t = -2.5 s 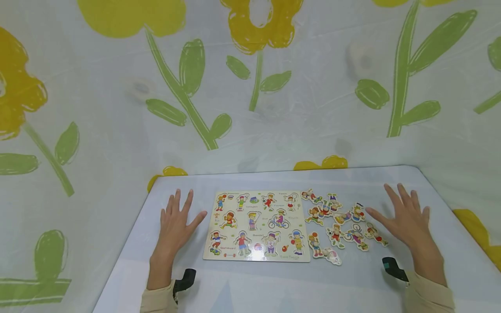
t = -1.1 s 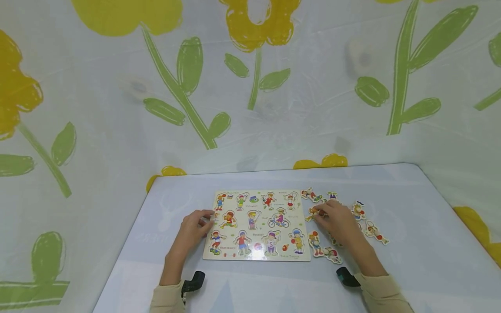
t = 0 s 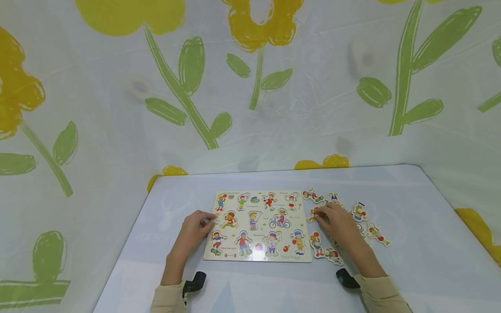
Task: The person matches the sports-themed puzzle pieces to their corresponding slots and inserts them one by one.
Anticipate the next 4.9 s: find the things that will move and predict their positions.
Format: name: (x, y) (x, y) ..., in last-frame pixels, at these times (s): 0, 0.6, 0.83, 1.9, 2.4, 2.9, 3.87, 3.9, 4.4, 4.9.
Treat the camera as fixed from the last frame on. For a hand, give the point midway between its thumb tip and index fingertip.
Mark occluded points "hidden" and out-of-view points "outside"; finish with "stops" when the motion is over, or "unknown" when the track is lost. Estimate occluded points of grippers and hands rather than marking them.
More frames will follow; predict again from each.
running child puzzle piece: (315, 215) (316, 216) (315, 216) (306, 219) (300, 220) (288, 218) (264, 220) (263, 220) (253, 222) (243, 221)
right hand: (315, 217) (316, 218) (314, 217) (305, 221) (298, 220) (287, 221) (263, 223) (262, 223) (251, 222) (239, 223)

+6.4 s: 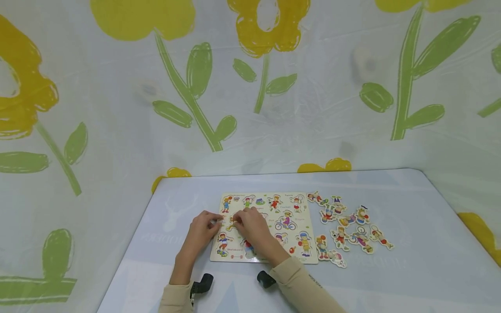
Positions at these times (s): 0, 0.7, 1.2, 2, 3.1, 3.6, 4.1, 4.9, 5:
right hand: (232, 223) (239, 226) (256, 227) (294, 230) (318, 240) (320, 244) (320, 249) stops

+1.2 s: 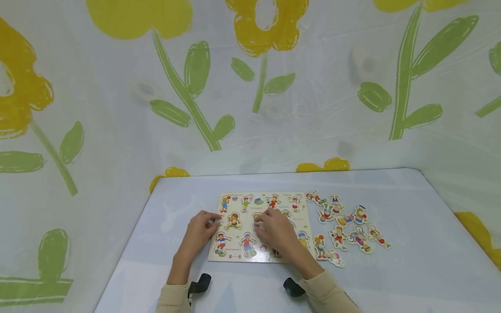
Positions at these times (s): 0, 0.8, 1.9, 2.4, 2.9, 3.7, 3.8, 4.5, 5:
right hand: (254, 227) (292, 230) (316, 240) (318, 244) stops

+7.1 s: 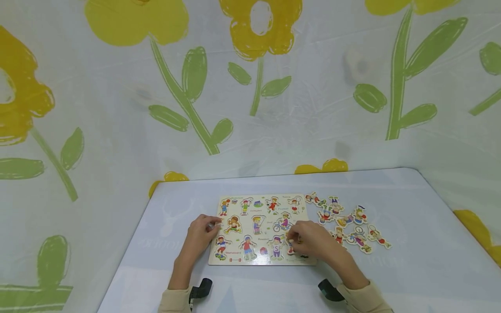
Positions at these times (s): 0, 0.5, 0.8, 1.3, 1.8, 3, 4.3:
basketball player puzzle piece: (291, 243) (284, 244) (279, 245) (273, 246) (267, 245) (246, 245) (235, 227)
right hand: (289, 245) (283, 245) (278, 246) (271, 246) (265, 246) (243, 246) (233, 228)

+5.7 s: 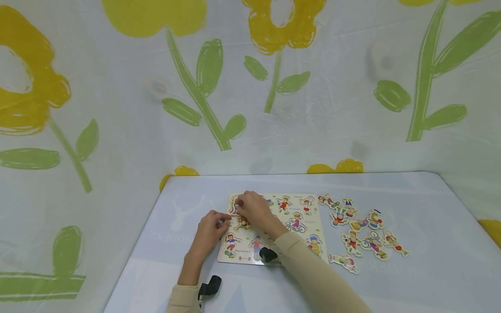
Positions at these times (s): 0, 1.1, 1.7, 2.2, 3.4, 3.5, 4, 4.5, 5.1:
right hand: (236, 206) (232, 204) (232, 205) (234, 208) (278, 210) (282, 209) (299, 202) (315, 196) (323, 196)

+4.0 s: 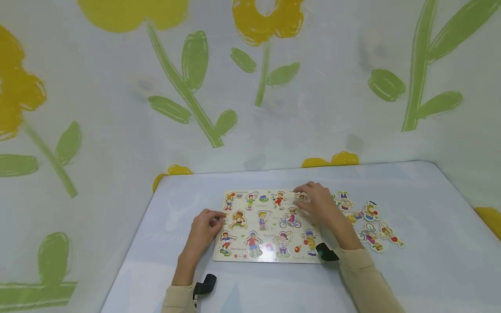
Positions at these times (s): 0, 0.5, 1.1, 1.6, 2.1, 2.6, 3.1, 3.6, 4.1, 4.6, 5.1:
red and green athlete puzzle piece: (324, 196) (324, 196) (323, 195) (323, 195) (323, 195) (323, 195) (322, 193) (323, 192) (316, 194) (304, 201) (294, 203)
right hand: (294, 198) (311, 192) (318, 191) (319, 192) (319, 191) (319, 192) (320, 190) (319, 189) (313, 192) (302, 198) (291, 202)

